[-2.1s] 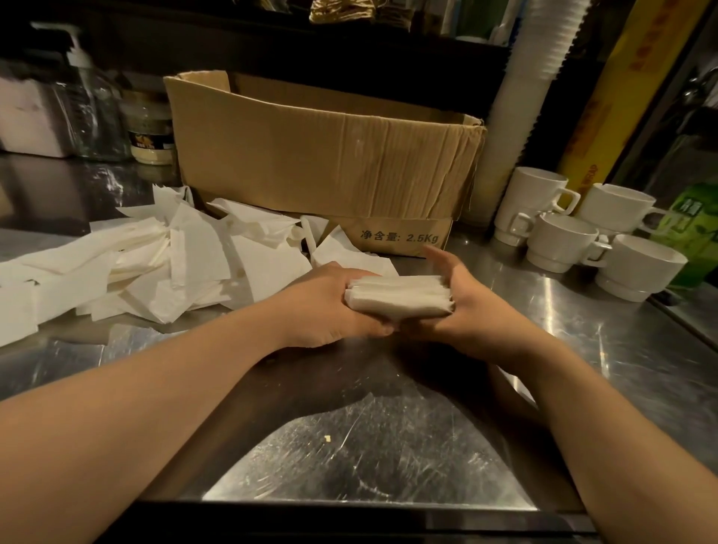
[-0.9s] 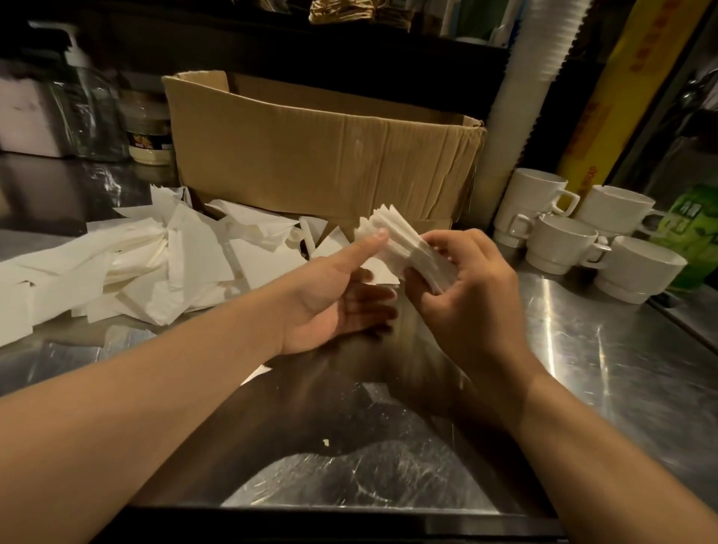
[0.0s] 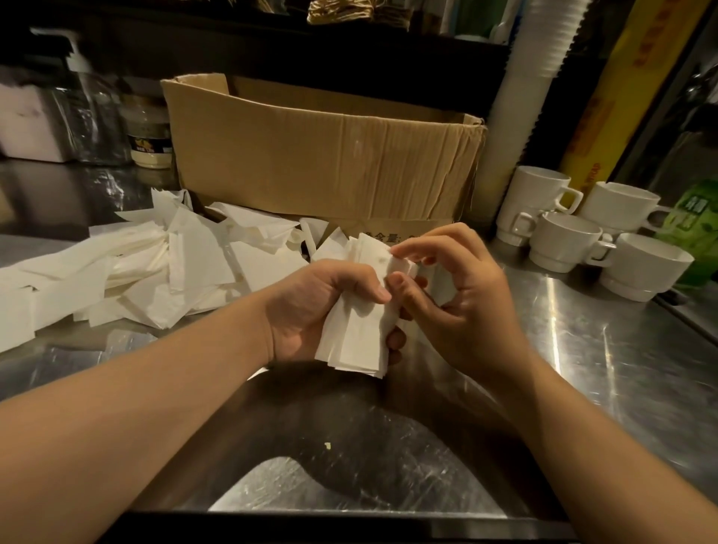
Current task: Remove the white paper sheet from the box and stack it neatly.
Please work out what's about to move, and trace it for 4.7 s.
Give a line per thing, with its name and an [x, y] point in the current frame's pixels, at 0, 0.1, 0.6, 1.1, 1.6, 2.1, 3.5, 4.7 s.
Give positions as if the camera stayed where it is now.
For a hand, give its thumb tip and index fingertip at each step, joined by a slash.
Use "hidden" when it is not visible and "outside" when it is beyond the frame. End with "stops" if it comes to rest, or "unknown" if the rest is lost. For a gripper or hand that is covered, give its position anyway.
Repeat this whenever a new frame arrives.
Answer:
stack of white paper sheets: [366, 308] [366, 310] [361, 315] [362, 320] [398, 289] [401, 292] [406, 302] [396, 299]
left hand: [387, 314]/[416, 293] [390, 310]/[418, 291] [397, 322]/[418, 301] [388, 329]/[416, 315] [388, 301]/[370, 282] [403, 315]/[380, 270] [404, 330]/[389, 301] [400, 305]/[385, 292]
right hand: [397, 273]/[395, 249] [397, 272]/[399, 252] [394, 271]/[396, 252] [388, 300]/[381, 248] [419, 288]/[423, 267] [426, 296]/[423, 272] [397, 315]/[405, 284] [407, 306]/[424, 250]

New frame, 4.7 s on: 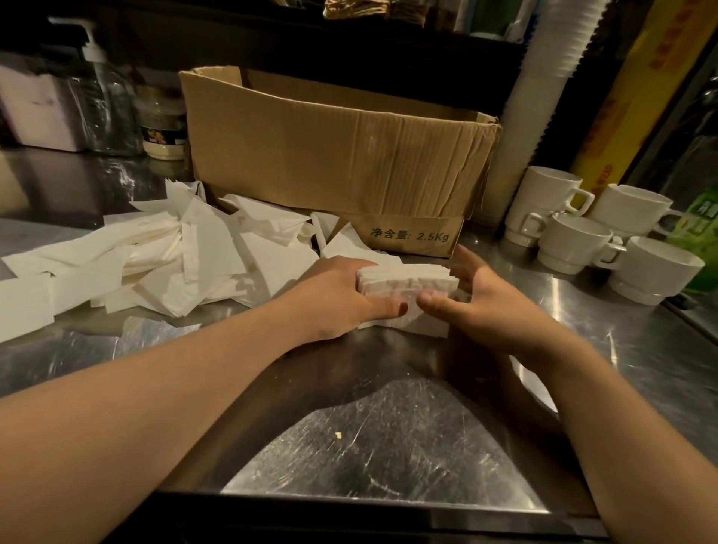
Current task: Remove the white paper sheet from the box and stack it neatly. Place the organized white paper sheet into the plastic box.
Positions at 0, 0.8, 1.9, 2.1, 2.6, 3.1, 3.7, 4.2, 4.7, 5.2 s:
stack of white paper sheets: [406, 295] [415, 296] [410, 295] [409, 293] [409, 274] [402, 143] outside outside outside outside
left hand: [410, 301]/[395, 287] [413, 312]/[399, 289] [406, 295]/[394, 281] [404, 294]/[392, 278] [401, 281]/[388, 270] [387, 181]/[379, 152] outside outside outside outside
right hand: [417, 302]/[435, 247] [416, 321]/[416, 277] [424, 290]/[422, 235] [426, 308]/[428, 272] [432, 270]/[433, 252] [403, 120]/[398, 129] outside outside outside outside

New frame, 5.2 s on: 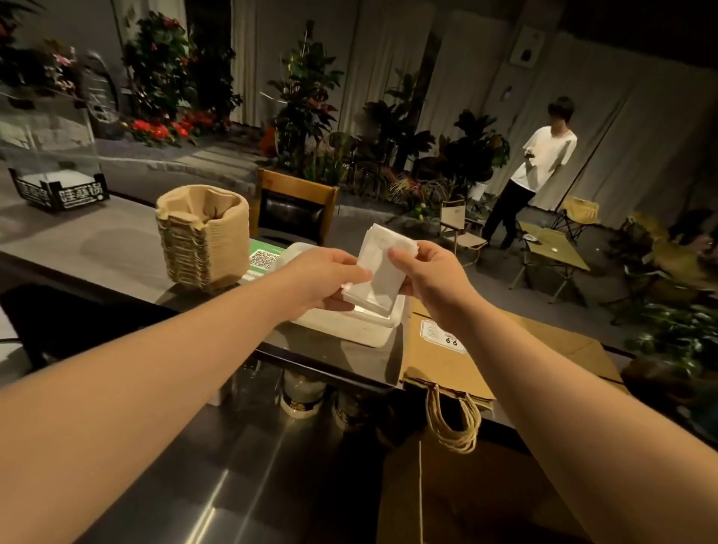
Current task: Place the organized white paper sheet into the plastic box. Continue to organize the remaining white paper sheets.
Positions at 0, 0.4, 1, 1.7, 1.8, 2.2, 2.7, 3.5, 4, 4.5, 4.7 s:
stack of white paper sheets: [379, 269] [376, 277] [371, 301] [379, 300] [380, 299] [380, 299] hidden hidden hidden hidden hidden
left hand: [372, 275]/[371, 269] [370, 289]/[363, 284] [369, 307]/[350, 299] [417, 303]/[405, 340] [440, 332]/[424, 381] outside outside outside outside outside outside
right hand: [391, 251]/[392, 250] [384, 257]/[388, 263] [382, 299]/[395, 278] [431, 296]/[421, 310] [453, 322]/[439, 349] outside outside outside outside outside outside

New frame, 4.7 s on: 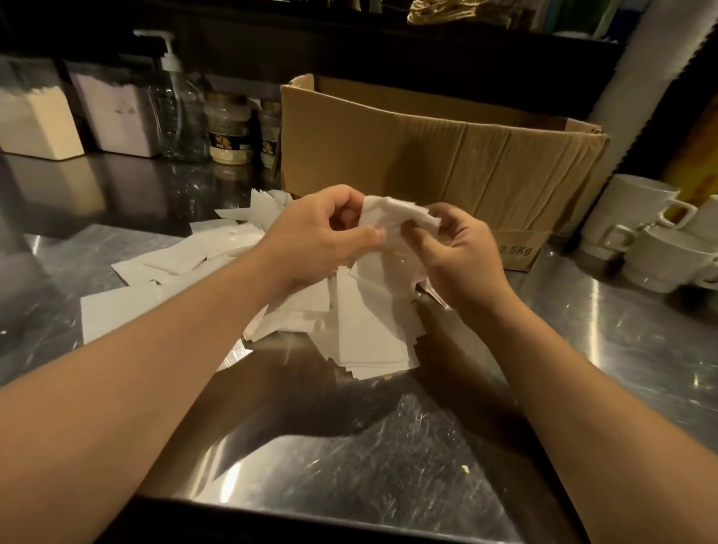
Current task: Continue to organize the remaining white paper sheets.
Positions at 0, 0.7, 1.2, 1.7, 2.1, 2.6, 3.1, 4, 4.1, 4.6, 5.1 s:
loose bunch of white paper sheets: [393, 241] [377, 253] [370, 265] [375, 243] [371, 253] [363, 262] [363, 267] [357, 282] [357, 282] [379, 251] [377, 258]
left hand: [385, 229]/[379, 218] [367, 169]/[424, 224] [384, 211]/[416, 230] [358, 184]/[406, 215] [354, 187]/[399, 219] [362, 191]/[394, 219] [361, 192]/[401, 228] [373, 202]/[406, 233] [373, 203]/[406, 232] [370, 201]/[407, 225] [387, 199]/[427, 223]
right hand: [403, 226]/[404, 219] [398, 219]/[385, 219] [387, 218]/[388, 204] [420, 196]/[414, 180] [397, 226]/[391, 229] [374, 234]/[380, 228] [382, 240]/[376, 237] [367, 268]/[369, 239] [372, 266]/[372, 241] [405, 218]/[408, 224] [399, 221]/[393, 211]

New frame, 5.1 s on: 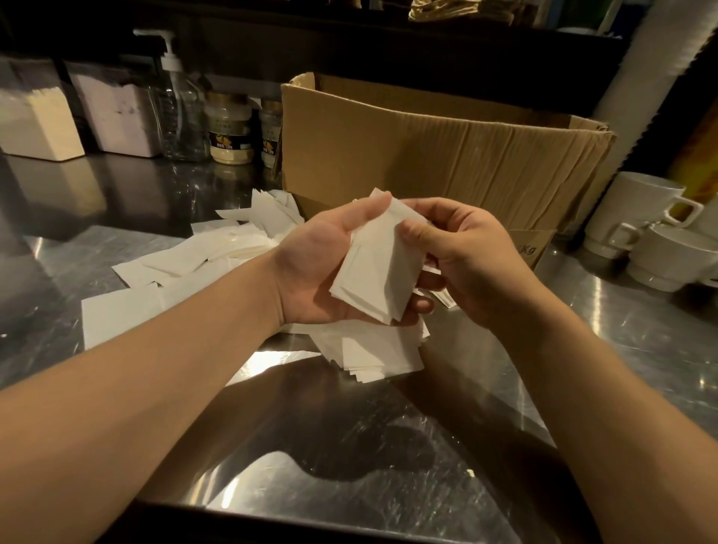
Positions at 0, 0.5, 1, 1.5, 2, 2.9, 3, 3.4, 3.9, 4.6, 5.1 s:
loose bunch of white paper sheets: [379, 259] [369, 248] [330, 212] [331, 215] [331, 216] [333, 218] [334, 219] [339, 220] [370, 256] [356, 242] [351, 237]
few white paper sheets: [381, 348] [381, 348] [381, 348] [385, 333] [398, 316] [411, 288] [408, 287] [360, 259] [371, 256] hidden hidden
left hand: [390, 199]/[430, 223] [390, 217]/[420, 245] [338, 175]/[376, 197] [337, 178]/[371, 199] [337, 177]/[371, 199] [337, 180]/[370, 202] [339, 179]/[370, 201] [364, 186]/[402, 215] [381, 188]/[423, 222] [377, 199]/[408, 234] [369, 197]/[399, 223]
right hand: [402, 221]/[395, 211] [425, 204]/[413, 206] [373, 266]/[380, 262] [346, 310]/[361, 281] [378, 285]/[371, 273] [404, 248]/[391, 238] [414, 243]/[390, 230] [407, 220]/[391, 211] [411, 220]/[403, 209] [436, 209]/[429, 203] [414, 290]/[436, 264]

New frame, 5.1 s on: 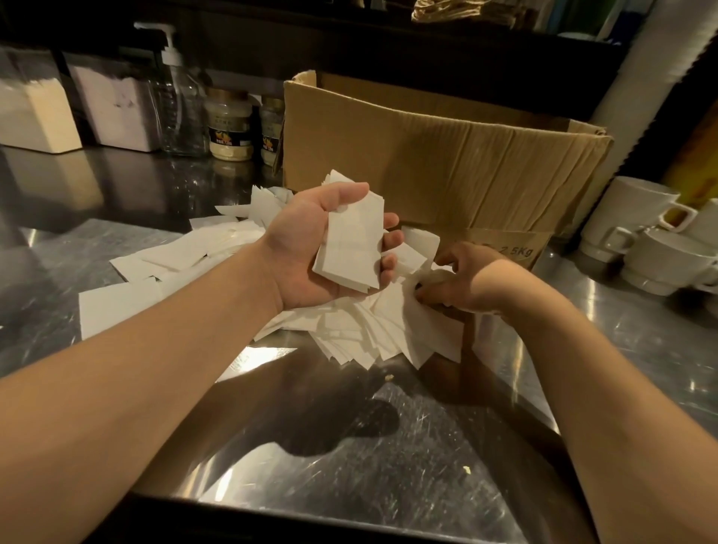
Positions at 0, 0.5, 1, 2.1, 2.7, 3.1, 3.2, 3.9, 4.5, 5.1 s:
loose bunch of white paper sheets: [351, 234] [351, 236] [350, 238] [350, 237] [356, 243] [362, 245] [362, 247] [370, 258] [368, 253] [353, 227]
few white paper sheets: [443, 280] [441, 278] [454, 264] [441, 245] [384, 228] [371, 238] [371, 240] [391, 237] [374, 248] [358, 221]
left hand: [370, 194]/[399, 221] [371, 197]/[398, 224] [372, 200]/[397, 227] [369, 197]/[395, 224] [361, 183]/[405, 205] [374, 182]/[401, 216] [378, 188]/[405, 220] [376, 195]/[414, 225] [393, 213]/[419, 247] [365, 189]/[400, 219]
right hand: [412, 288]/[434, 264] [461, 291]/[444, 273] [454, 277]/[449, 257] [443, 223]/[437, 231] [406, 217]/[393, 213] [403, 219]/[412, 210] [398, 223]/[407, 208] [420, 222]/[416, 213] [427, 215]/[413, 216] [421, 238]/[441, 233]

